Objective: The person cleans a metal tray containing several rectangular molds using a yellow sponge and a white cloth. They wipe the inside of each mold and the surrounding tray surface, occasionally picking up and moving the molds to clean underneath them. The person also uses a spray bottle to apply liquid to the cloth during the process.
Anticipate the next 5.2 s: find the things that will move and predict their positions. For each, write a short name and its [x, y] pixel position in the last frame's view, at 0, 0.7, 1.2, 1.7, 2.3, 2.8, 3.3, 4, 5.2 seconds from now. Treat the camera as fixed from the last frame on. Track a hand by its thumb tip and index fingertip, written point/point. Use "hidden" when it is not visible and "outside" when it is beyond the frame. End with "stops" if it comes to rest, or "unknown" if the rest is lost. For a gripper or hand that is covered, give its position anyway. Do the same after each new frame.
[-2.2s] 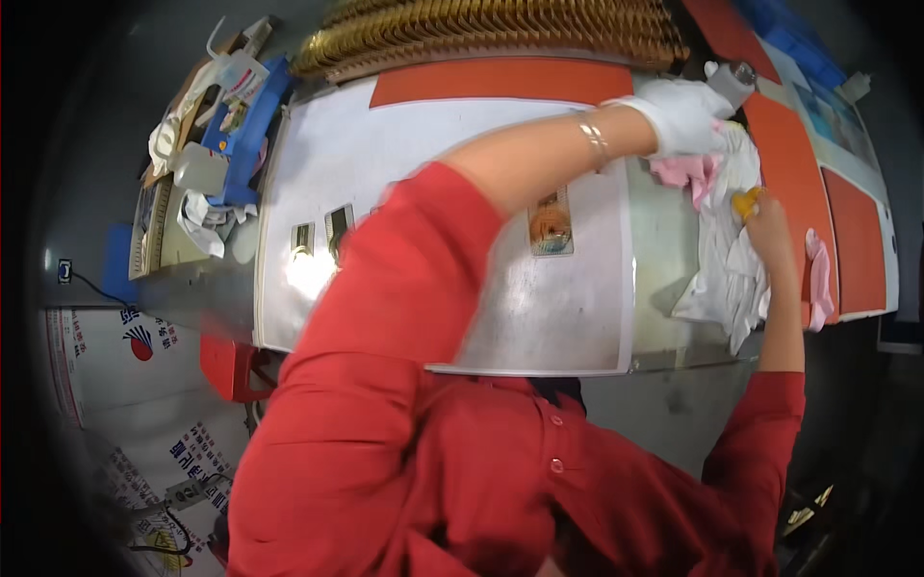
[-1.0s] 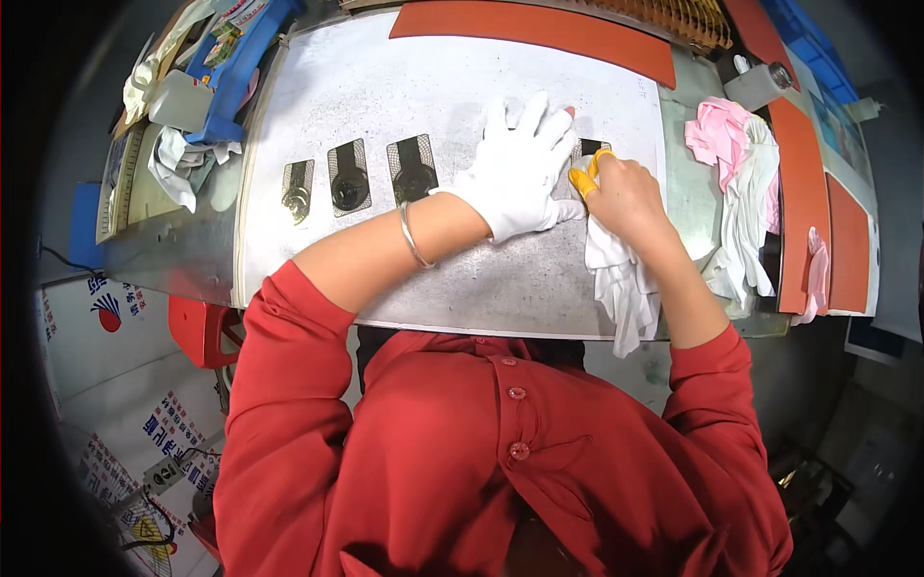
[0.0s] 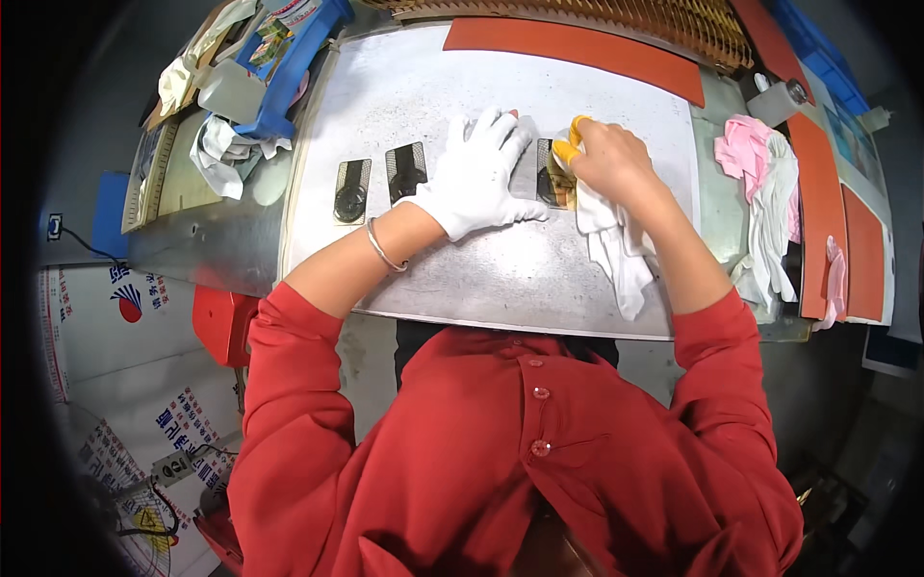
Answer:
white wiping cloth: [614, 248] [604, 276] [593, 275] [535, 225] [546, 292] [494, 233] [482, 226] [496, 304] [421, 286]
left hand: [537, 213]/[527, 132] [545, 210]/[545, 132] [490, 209]/[478, 118] [468, 210]/[438, 141] [466, 227]/[454, 141] [397, 215]/[372, 140] [408, 204]/[386, 135] [363, 226]/[363, 136] [353, 236]/[342, 147]
right hand: [566, 150]/[583, 146] [562, 188]/[576, 183] [543, 194]/[566, 190] [471, 151]/[483, 140] [486, 211]/[502, 207] [424, 162]/[445, 150] [420, 160]/[434, 153] [435, 231]/[452, 216] [364, 222]/[374, 216]

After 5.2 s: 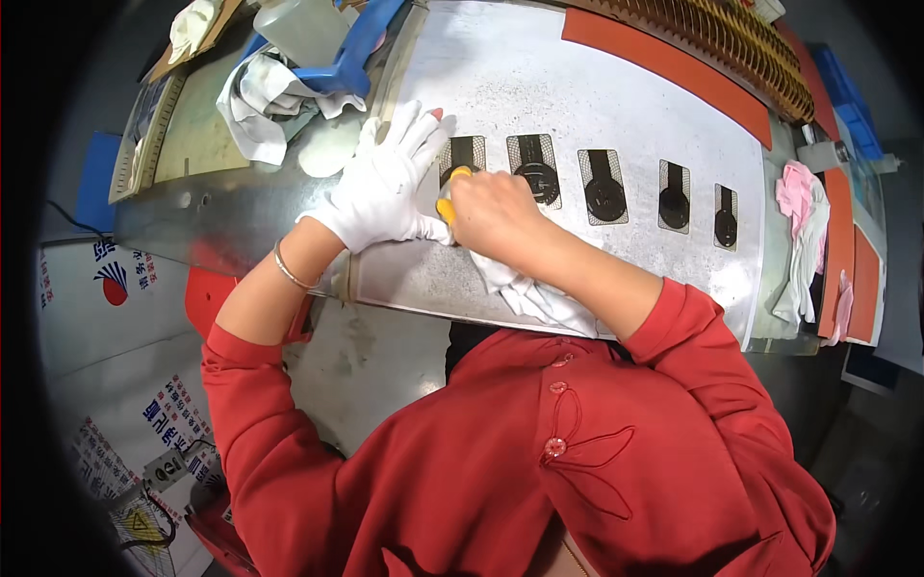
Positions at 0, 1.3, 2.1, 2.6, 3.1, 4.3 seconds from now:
white wiping cloth: [527, 291] [743, 342] [746, 348] [743, 342] [741, 343] [752, 345]
shiny gold rectangular plate: [462, 164] outside hidden hidden hidden hidden
left hand: [446, 227]/[446, 120] outside [745, 20]/outside [650, 229]/[681, 158] [662, 238]/[677, 169] [720, 2]/outside
right hand: [462, 212]/[471, 206] [775, 299]/[771, 303] [776, 315]/[771, 314] [780, 301]/[776, 296] [780, 301]/[775, 297] [781, 314]/[773, 313]

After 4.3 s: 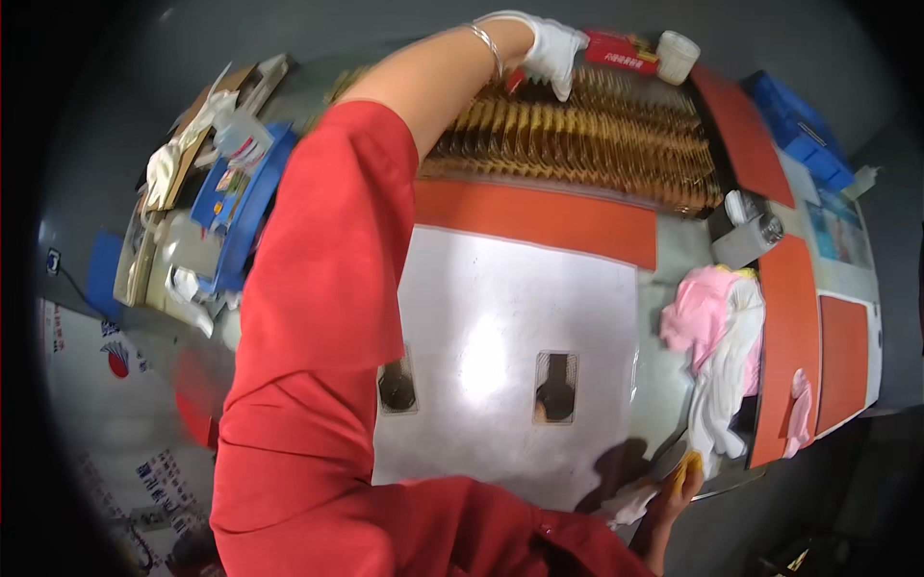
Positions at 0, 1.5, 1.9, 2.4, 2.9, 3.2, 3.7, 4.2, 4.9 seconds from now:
shiny gold rectangular plate: hidden [480, 49] [535, 92] hidden hidden hidden hidden hidden hidden
shiny gold rectangular plate: [396, 382] [396, 382] [396, 382] [396, 382] [397, 384] [394, 305] [516, 87] hidden hidden
left hand: [564, 93]/[577, 36] [483, 83]/[473, 16] [558, 108]/[567, 58] [420, 345]/[420, 238] [404, 406]/[388, 338] [407, 336]/[400, 236] [541, 103]/[558, 49] [559, 219]/[563, 125] [552, 415]/[562, 352]
right hand: [679, 462]/[674, 458] [676, 454]/[676, 451] [678, 466]/[673, 462] [692, 455]/[688, 446] [694, 440]/[693, 431] [675, 448]/[674, 445] [680, 464]/[674, 459] [676, 460]/[676, 451] [680, 444]/[677, 438]

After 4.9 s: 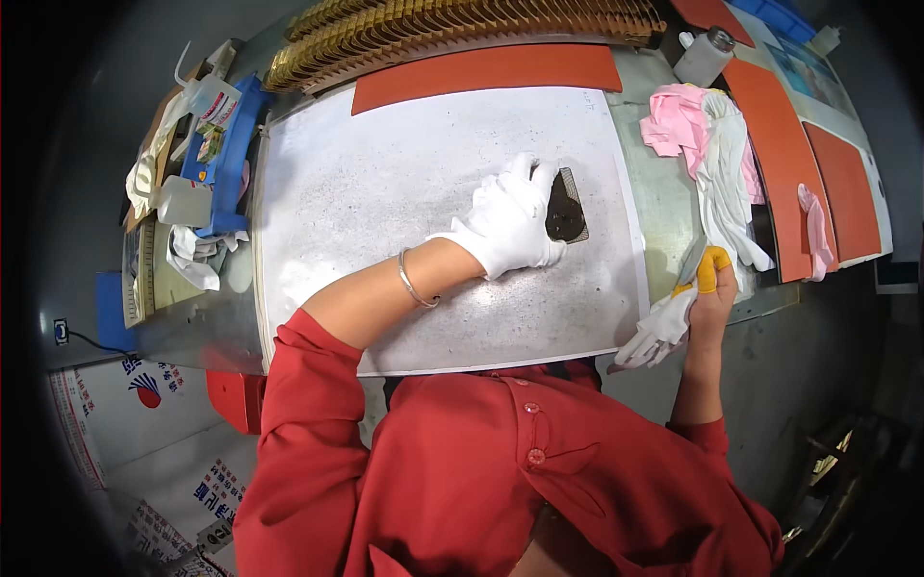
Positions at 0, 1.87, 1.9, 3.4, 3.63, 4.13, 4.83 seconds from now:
white wiping cloth: [660, 327] [677, 338] [675, 340] [657, 325] [655, 326] [666, 329] [688, 324]
shiny gold rectangular plate: hidden hidden hidden hidden [522, 202] [486, 207] [486, 207]
left hand: [558, 240]/[549, 174] [437, 0]/outside [440, 1]/outside [539, 227]/[544, 162] [495, 232]/[515, 160] [432, 250]/[453, 160] [348, 271]/[331, 202]
right hand: [702, 258]/[696, 255] [707, 271]/[703, 275] [706, 272]/[702, 275] [699, 254]/[693, 250] [700, 255]/[693, 249] [707, 256]/[701, 249] [728, 253]/[722, 244]

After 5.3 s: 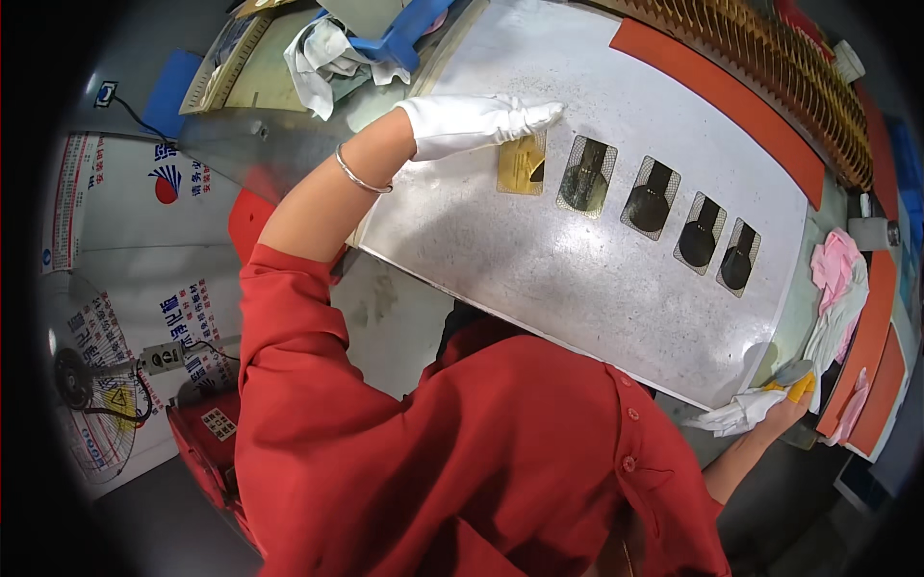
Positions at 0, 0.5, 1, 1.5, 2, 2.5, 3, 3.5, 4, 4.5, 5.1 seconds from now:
white wiping cloth: [739, 413] [738, 412] [735, 411] [787, 394] stops
small pink cloth: [850, 407] [850, 407] [850, 407] [850, 407] [840, 402] [832, 406] [806, 323] [797, 310] [826, 338] [890, 294] [893, 296]
right hand: [801, 380]/[803, 368] [800, 381]/[801, 368] [793, 364]/[801, 358] [861, 363]/[868, 352] [853, 377]/[856, 377] [856, 369]/[855, 353] [805, 301]/[818, 287] [800, 286]/[809, 270] [864, 278]/[860, 270] [900, 233]/[904, 225] [907, 231]/[912, 223]

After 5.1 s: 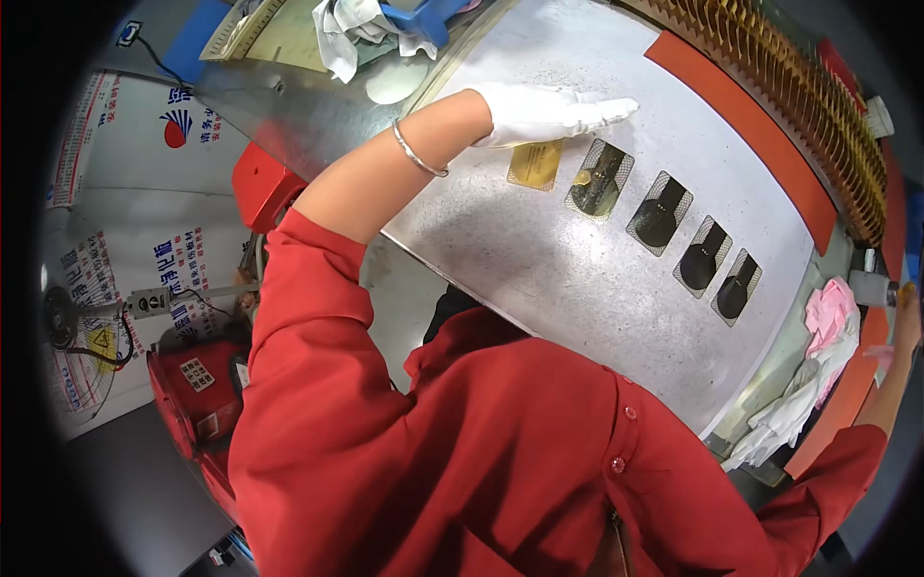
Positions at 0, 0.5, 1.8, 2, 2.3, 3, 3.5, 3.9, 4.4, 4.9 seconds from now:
small pink cloth: [881, 353] [621, 169] [656, 184] [656, 183] [657, 174] [658, 176] [656, 393] [658, 403] stops
left hand: [624, 122]/[609, 110] [528, 177]/[539, 97] [523, 179]/[533, 110] [524, 176]/[534, 109] [524, 181]/[534, 111] [525, 185]/[534, 109] [640, 173]/[642, 121] [684, 173]/[662, 144] [717, 185]/[694, 165] [748, 226]/[729, 201]
right hand: [906, 294]/[912, 287] [620, 172]/[631, 162] [572, 153]/[573, 145] [573, 152]/[576, 146] [569, 144]/[570, 137] [556, 150]/[557, 144] [642, 374]/[644, 370] [675, 370]/[679, 363] [668, 373]/[673, 364] [665, 372]/[668, 366]

